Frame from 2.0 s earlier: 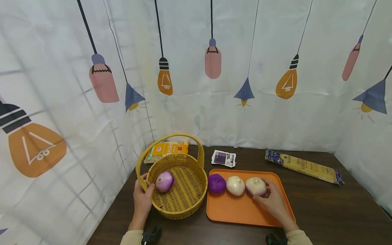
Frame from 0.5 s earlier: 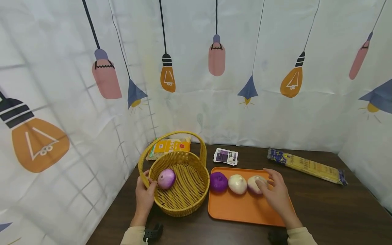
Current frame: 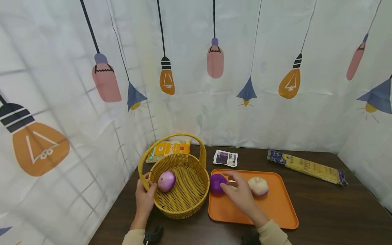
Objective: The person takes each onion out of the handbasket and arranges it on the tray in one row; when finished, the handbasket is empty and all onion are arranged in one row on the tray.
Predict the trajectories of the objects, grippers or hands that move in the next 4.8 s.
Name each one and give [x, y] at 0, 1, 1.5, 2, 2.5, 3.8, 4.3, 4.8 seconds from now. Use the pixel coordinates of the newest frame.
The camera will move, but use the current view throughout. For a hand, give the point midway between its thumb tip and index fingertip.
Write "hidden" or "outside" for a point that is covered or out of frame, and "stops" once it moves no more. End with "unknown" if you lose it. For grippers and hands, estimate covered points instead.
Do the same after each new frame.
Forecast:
purple onion: [166, 181] [166, 181] [166, 181] [166, 182] [166, 182] [165, 192] [165, 193] [166, 196]
right hand: [216, 181] [175, 180] [170, 179] [165, 181] [161, 180] [158, 191] stops

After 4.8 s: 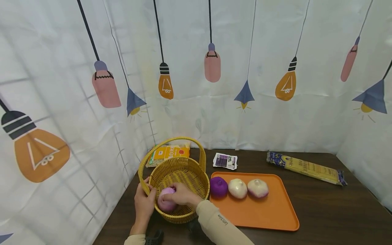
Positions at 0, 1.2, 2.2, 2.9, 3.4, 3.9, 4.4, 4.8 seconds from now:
purple onion: [167, 199] [179, 186] [193, 182] [208, 182] [219, 184] [239, 182] [251, 187] [258, 187]
right hand: [158, 195] [170, 187] [182, 184] [198, 180] [210, 183] [233, 182] [245, 187] [254, 188]

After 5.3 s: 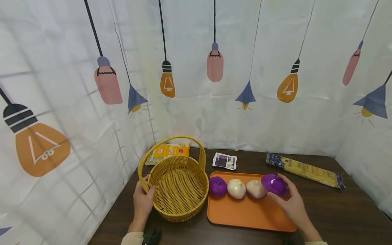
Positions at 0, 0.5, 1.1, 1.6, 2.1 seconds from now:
purple onion: [274, 185] [282, 187] [283, 192] [281, 193] [279, 193]
right hand: [270, 185] [278, 187] [281, 192] [278, 194] [277, 195]

